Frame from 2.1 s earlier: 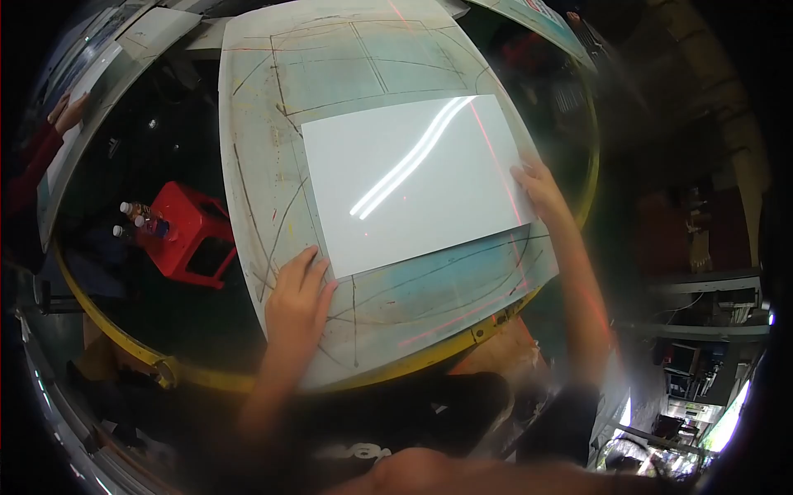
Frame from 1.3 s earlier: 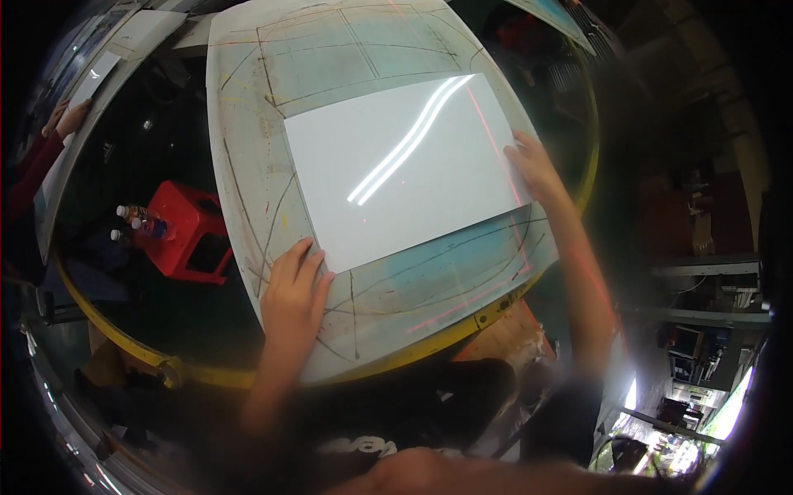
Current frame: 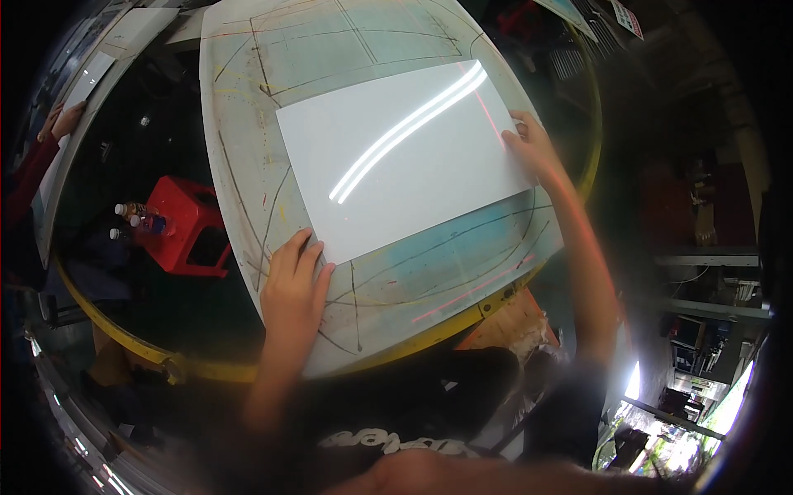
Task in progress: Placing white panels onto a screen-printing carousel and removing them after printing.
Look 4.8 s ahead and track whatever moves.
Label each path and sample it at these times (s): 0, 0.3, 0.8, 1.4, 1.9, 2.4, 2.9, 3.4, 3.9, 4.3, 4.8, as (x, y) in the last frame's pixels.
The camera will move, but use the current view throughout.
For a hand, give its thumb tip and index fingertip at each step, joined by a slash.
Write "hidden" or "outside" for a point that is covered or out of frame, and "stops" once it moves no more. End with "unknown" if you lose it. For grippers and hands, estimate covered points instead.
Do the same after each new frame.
glossy white panel: (401, 158) (401, 161) (396, 162) (402, 162) (403, 163) (401, 154) (92, 96) stops
glossy white panel: hidden hidden hidden hidden hidden hidden (554, 442) (538, 426) (530, 413) (542, 416) (551, 407)

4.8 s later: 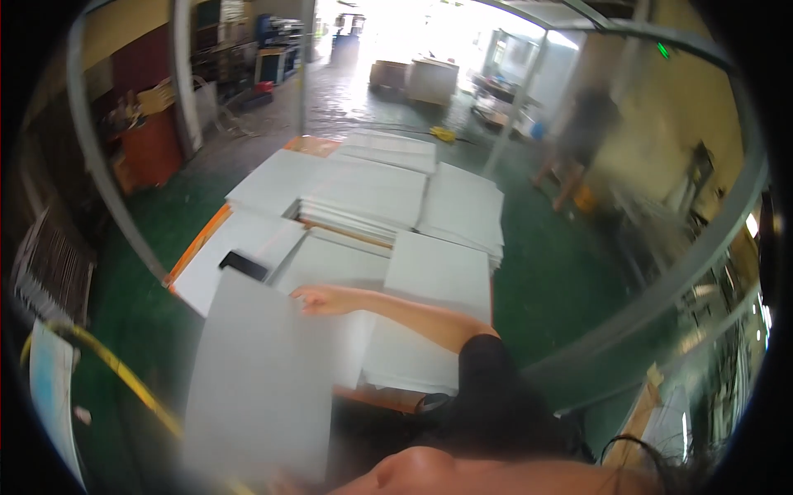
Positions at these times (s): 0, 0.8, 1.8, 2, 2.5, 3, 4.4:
glossy white panel: (263, 377) (166, 485) hidden hidden hidden hidden outside
left hand: (280, 472)/(281, 472) outside outside stops
right hand: (303, 312)/(290, 298) (132, 411)/(125, 403) (124, 474)/(118, 467) (126, 476)/(120, 470) (126, 476)/(120, 470) (127, 479)/(122, 472) (135, 481)/(121, 474)

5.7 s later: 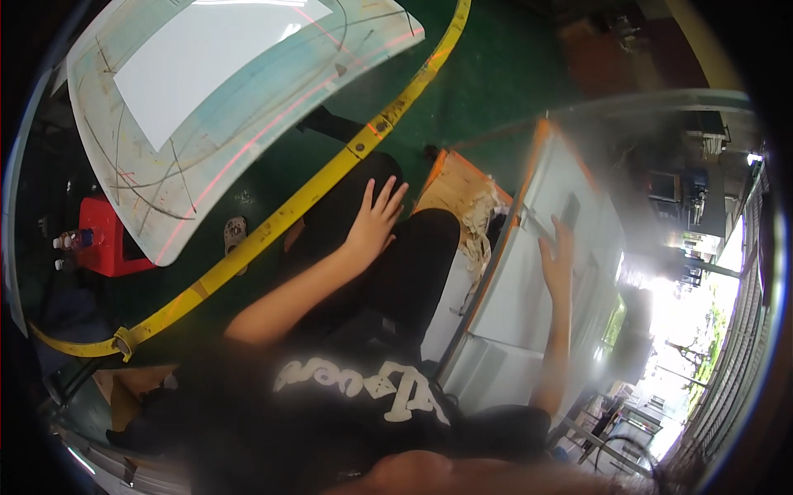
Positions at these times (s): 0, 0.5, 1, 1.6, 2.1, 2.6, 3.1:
left hand: (391, 238)/(401, 204) (386, 232)/(397, 196) (377, 220)/(396, 195) (395, 225)/(397, 222) (393, 230)/(396, 227) (384, 235)/(390, 229) (373, 238)/(379, 227)
right hand: (540, 241)/(553, 217) (495, 261)/(522, 228) (489, 251)/(519, 221) (494, 253)/(522, 223) stops

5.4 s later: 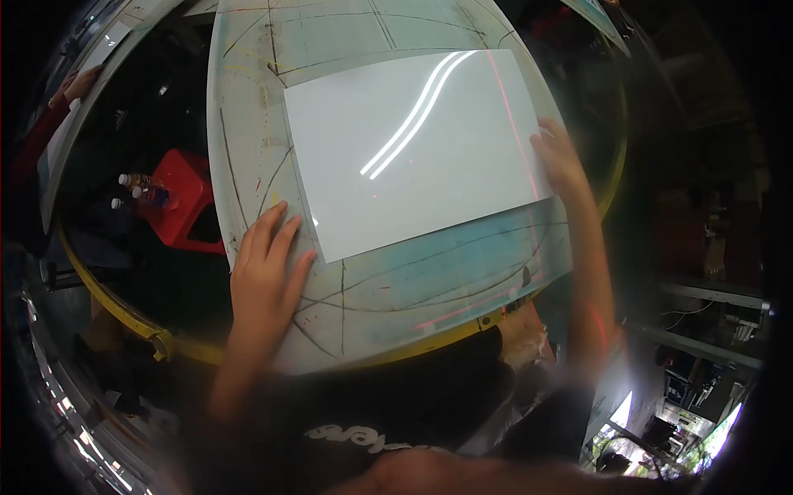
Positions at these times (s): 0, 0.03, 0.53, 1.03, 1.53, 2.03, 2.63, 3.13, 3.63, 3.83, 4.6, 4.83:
glossy white panel: (415, 151) (414, 151) (411, 151) (412, 153) (404, 157) (405, 157) (404, 154) (399, 140) (387, 129) stops
glossy white panel: hidden hidden hidden hidden hidden hidden hidden (529, 452) (529, 452) (529, 452) (527, 461) (531, 470)
left hand: (303, 253)/(294, 217) (305, 258)/(296, 221) (311, 267)/(305, 237) (312, 268)/(306, 239) (307, 266)/(302, 241) (309, 265)/(305, 239) (312, 263)/(306, 239) (306, 249)/(297, 211) (389, 352)/(406, 324) (389, 357)/(404, 327) (450, 423)/(476, 408) (467, 459)/(499, 443)
right hand: (529, 135)/(528, 121) (529, 135)/(528, 120) (524, 138)/(524, 122) (524, 140)/(526, 123) (517, 140)/(523, 121) (517, 143)/(522, 125) (516, 147)/(515, 120) (568, 358)/(583, 340) (534, 413)/(553, 401) (535, 413)/(554, 401) (560, 440)/(571, 441) (543, 461)/(556, 465)

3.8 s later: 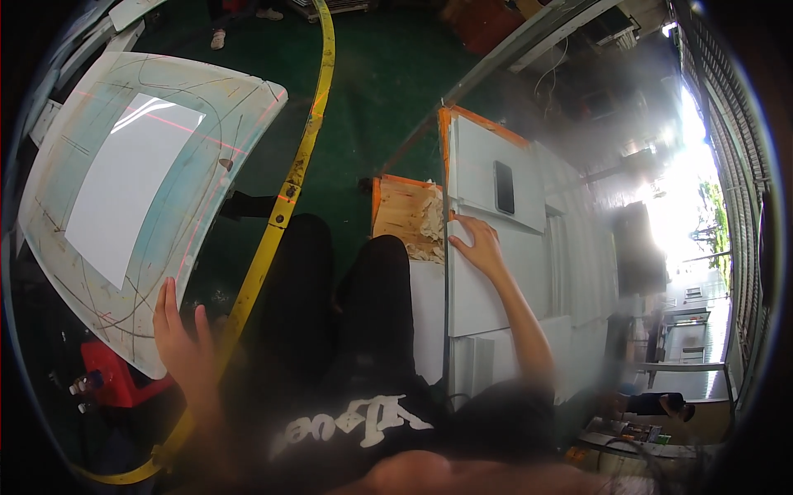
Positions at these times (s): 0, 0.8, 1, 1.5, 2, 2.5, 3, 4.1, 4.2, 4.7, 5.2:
glossy white panel: (496, 275) (494, 283) (480, 287) (449, 262) (393, 219) (203, 150) (166, 156) (126, 186) stops
left hand: (191, 308)/(169, 278) (325, 319)/(317, 285) (389, 335)/(390, 294) (399, 332)/(404, 305) (280, 298)/(280, 268) (140, 263)/(142, 237) (127, 298)/(113, 285) (132, 301)/(119, 292) stops
right hand: (451, 239)/(456, 215) (493, 235)/(505, 224) (468, 265)/(489, 255) (400, 345)/(426, 326) (508, 169)/(555, 121) (347, 84)/(344, 55) (217, 80)/(216, 69) (185, 100)/(187, 90) stops

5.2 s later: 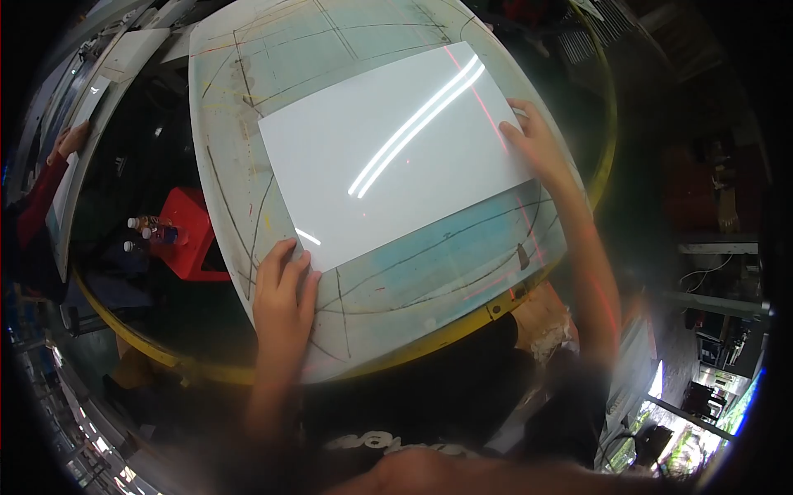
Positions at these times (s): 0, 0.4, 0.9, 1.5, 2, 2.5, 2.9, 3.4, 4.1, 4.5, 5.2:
glossy white panel: (392, 153) (389, 157) (387, 155) (401, 161) (417, 175) stops
glossy white panel: hidden hidden hidden hidden (567, 443) (567, 443) (567, 443) (567, 444) (561, 436) (563, 435) (554, 432)
left hand: (312, 277)/(305, 258) (309, 276)/(303, 259) (308, 276)/(302, 260) (306, 271)/(300, 253) (400, 329)/(416, 302) (440, 380)/(467, 363) (448, 386)/(477, 372) (436, 382)/(464, 366) (431, 379)/(459, 362) (478, 408)/(505, 394) (484, 432)/(503, 421)
right hand: (501, 124)/(502, 107) (493, 131)/(498, 106) (491, 133)/(497, 110) (508, 143)/(519, 111) (569, 389)/(583, 374) (564, 395)/(577, 383) (565, 393)/(578, 384) (577, 395)/(584, 393) (561, 378)/(572, 375) (572, 378)/(577, 377) (562, 371)/(573, 367)

